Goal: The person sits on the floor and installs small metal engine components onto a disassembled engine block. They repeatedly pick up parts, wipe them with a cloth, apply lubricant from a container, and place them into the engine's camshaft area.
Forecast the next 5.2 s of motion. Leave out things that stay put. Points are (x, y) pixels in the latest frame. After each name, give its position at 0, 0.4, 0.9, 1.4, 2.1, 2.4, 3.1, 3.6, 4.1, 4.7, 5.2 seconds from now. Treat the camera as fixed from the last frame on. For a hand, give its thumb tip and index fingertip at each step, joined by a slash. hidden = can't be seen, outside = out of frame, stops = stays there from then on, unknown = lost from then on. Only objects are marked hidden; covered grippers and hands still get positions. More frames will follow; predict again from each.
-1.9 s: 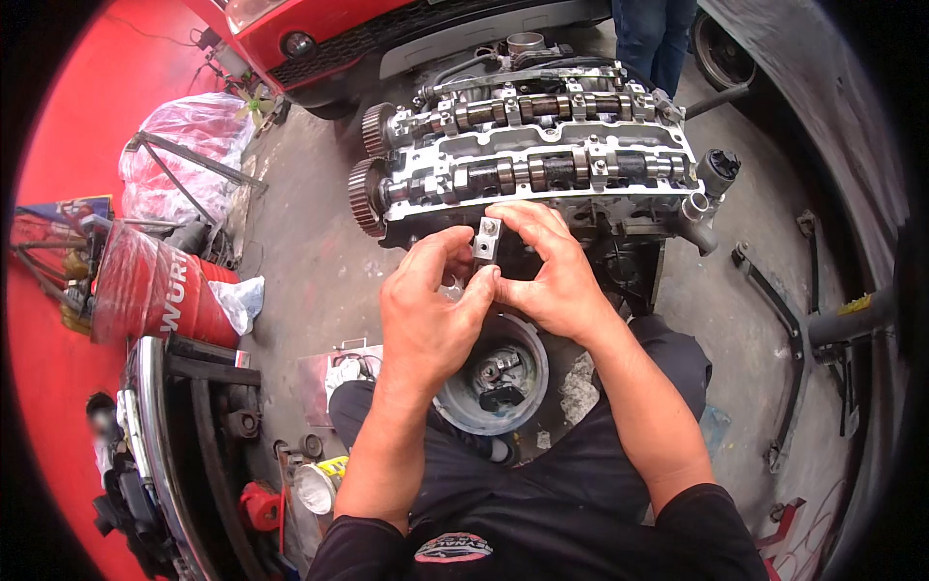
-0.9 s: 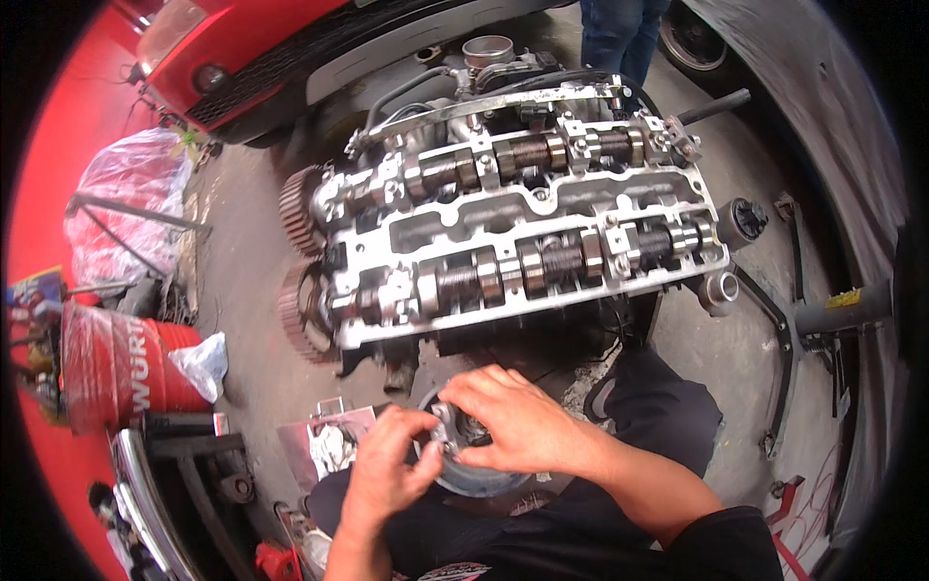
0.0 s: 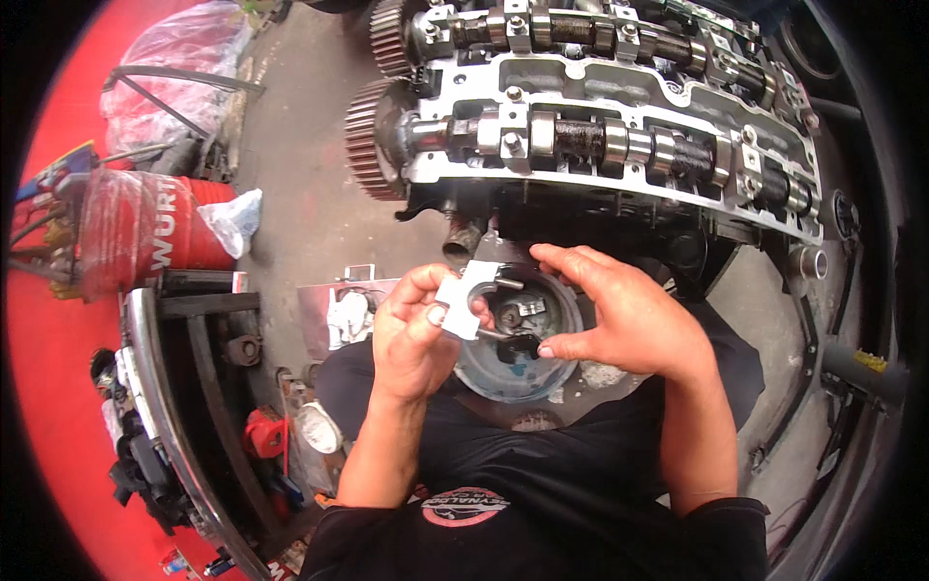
silver camshaft bearing cap with bolts: (466, 301) (364, 333) (378, 321) (361, 328) (513, 274) (562, 274) (631, 133) (630, 132) (631, 138) (636, 143) (634, 145)
left hand: (442, 317)/(453, 278) (327, 352)/(366, 302) (334, 344)/(379, 280) (326, 326)/(360, 299) (492, 293)/(493, 259) (538, 293)/(547, 262) (605, 137)/(608, 95) (611, 119)/(611, 89) (608, 127)/(628, 106) (613, 134)/(625, 125) (612, 134)/(623, 122)
right hand: (553, 348)/(544, 254) (548, 354)/(541, 267) (558, 357)/(554, 272) (563, 359)/(559, 277) (556, 344)/(565, 231) (557, 338)/(576, 206) (565, 342)/(577, 281) (562, 336)/(582, 291) (565, 338)/(578, 281) (570, 337)/(583, 277) (569, 335)/(588, 290)

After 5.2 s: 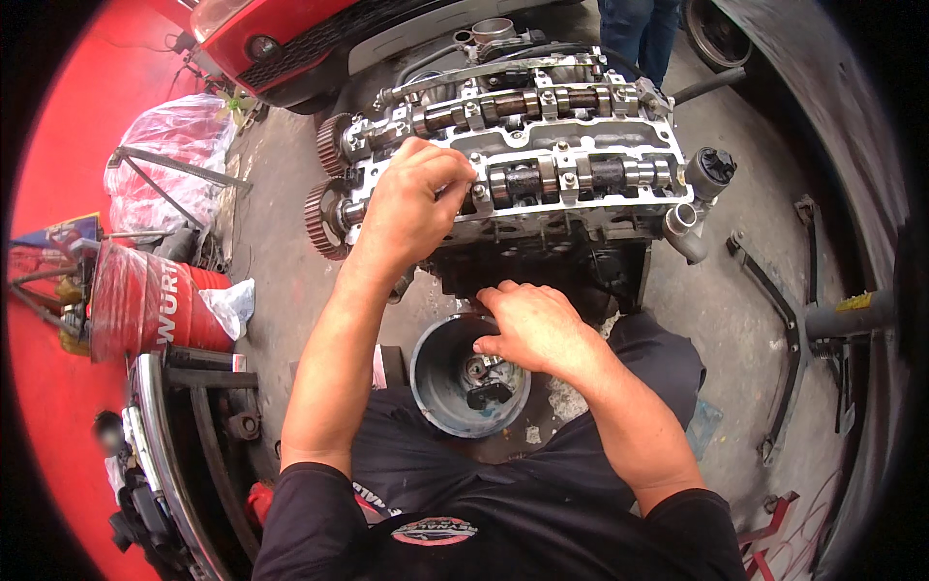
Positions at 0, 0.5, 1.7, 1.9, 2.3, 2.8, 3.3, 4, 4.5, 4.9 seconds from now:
left hand: (464, 182)/(468, 171) (466, 172)/(465, 163) (467, 149)/(463, 144) (473, 155)/(472, 144) (472, 152)/(468, 143) (481, 184)/(464, 180) (472, 187)/(470, 178) (468, 182)/(461, 177) (473, 150)/(455, 149) (465, 155)/(460, 147)

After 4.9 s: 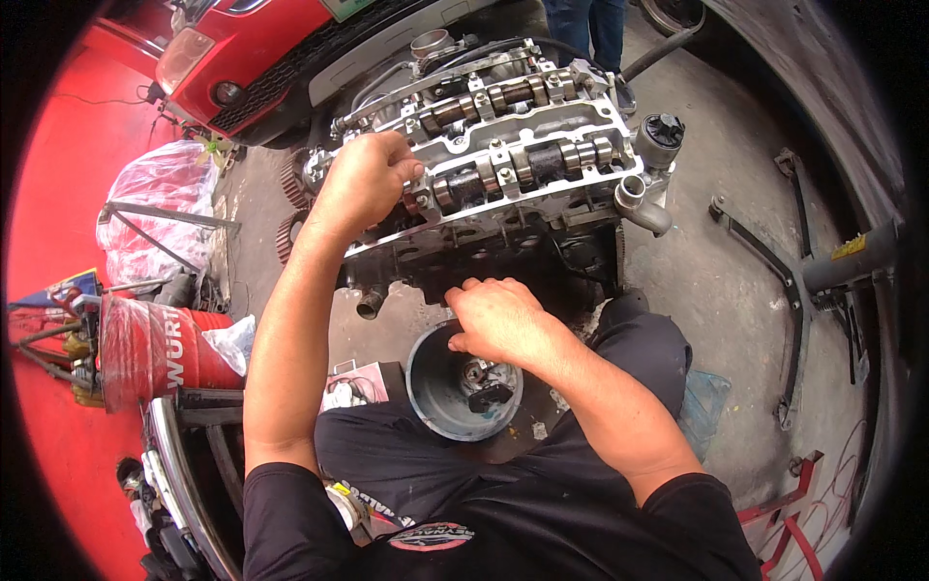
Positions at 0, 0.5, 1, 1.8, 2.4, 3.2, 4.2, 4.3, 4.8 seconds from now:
left hand: (411, 171)/(406, 164) (429, 202)/(406, 208) (425, 198)/(409, 197) (418, 198)/(405, 197) (437, 145)/(430, 139) (514, 167)/(490, 169) (506, 168)/(491, 160) (500, 146)/(485, 140) (500, 138)/(482, 135)

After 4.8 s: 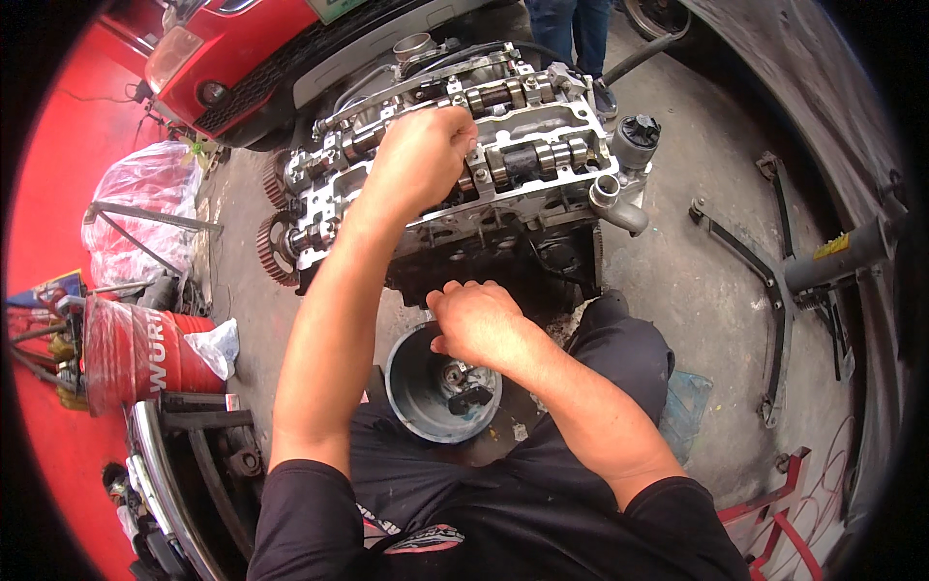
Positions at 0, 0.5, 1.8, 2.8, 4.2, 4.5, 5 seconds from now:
left hand: (476, 140)/(459, 137) (485, 174)/(468, 177) (486, 170)/(471, 166) (467, 140)/(461, 136) (490, 172)/(477, 170) (475, 150)/(468, 149) (492, 149)/(489, 132)

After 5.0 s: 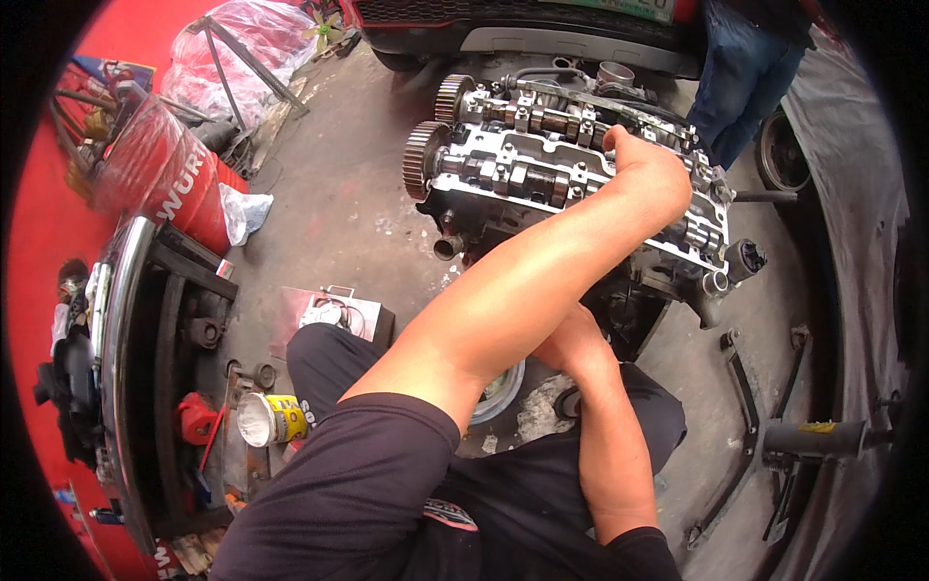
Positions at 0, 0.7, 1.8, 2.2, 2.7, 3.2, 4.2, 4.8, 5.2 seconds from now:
black sensor cable with connector: (624, 314) (624, 314) (624, 314) (624, 314) (624, 314) (624, 314) (598, 299) (616, 310) (620, 308)
left hand: (653, 200)/(652, 185) (638, 179)/(645, 176) (645, 165)/(637, 157) (644, 168)/(630, 159) (644, 166)/(632, 159) (649, 170)/(638, 156) (607, 288)/(606, 294) (601, 268)/(606, 280) (620, 273)/(628, 282)
right hand: (509, 323)/(520, 305) (505, 335)/(519, 308) (537, 354)/(550, 351) (619, 311)/(630, 319) (573, 304)/(583, 312) (567, 293)/(579, 299) (554, 369)/(573, 361) (559, 365)/(582, 357) (571, 365)/(592, 360)

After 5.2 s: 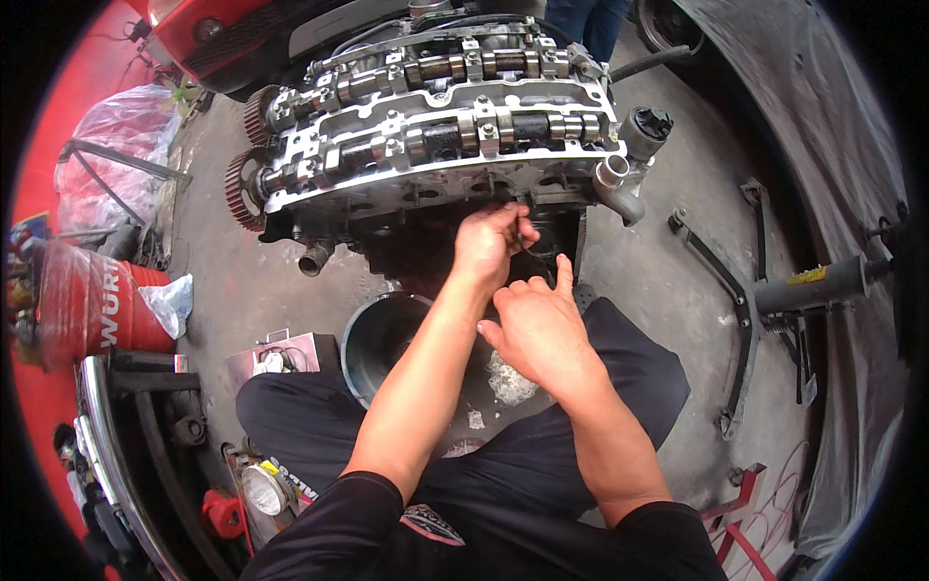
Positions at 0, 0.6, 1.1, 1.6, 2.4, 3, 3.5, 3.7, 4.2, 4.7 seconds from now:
black sensor cable with connector: (528, 241) (528, 238) hidden hidden (538, 319) (530, 324) (463, 303) (424, 291) (288, 248) (324, 245)
left hand: (511, 204)/(525, 210) (517, 216)/(515, 212) (498, 81)/(476, 77) (489, 82)/(490, 82) (187, 447)/(171, 435) (196, 419)/(180, 403) (377, 347)/(366, 290) (311, 302)/(280, 244) (281, 272)/(275, 268) (331, 270)/(309, 250)
right hand: (491, 325)/(514, 311) (495, 328)/(514, 310) (512, 161)/(530, 145) (504, 130)/(517, 114) (539, 335)/(542, 318) (522, 327)/(532, 317) (374, 316)/(366, 260) (287, 277)/(280, 200) (361, 239)/(345, 228) (355, 266)/(346, 242)

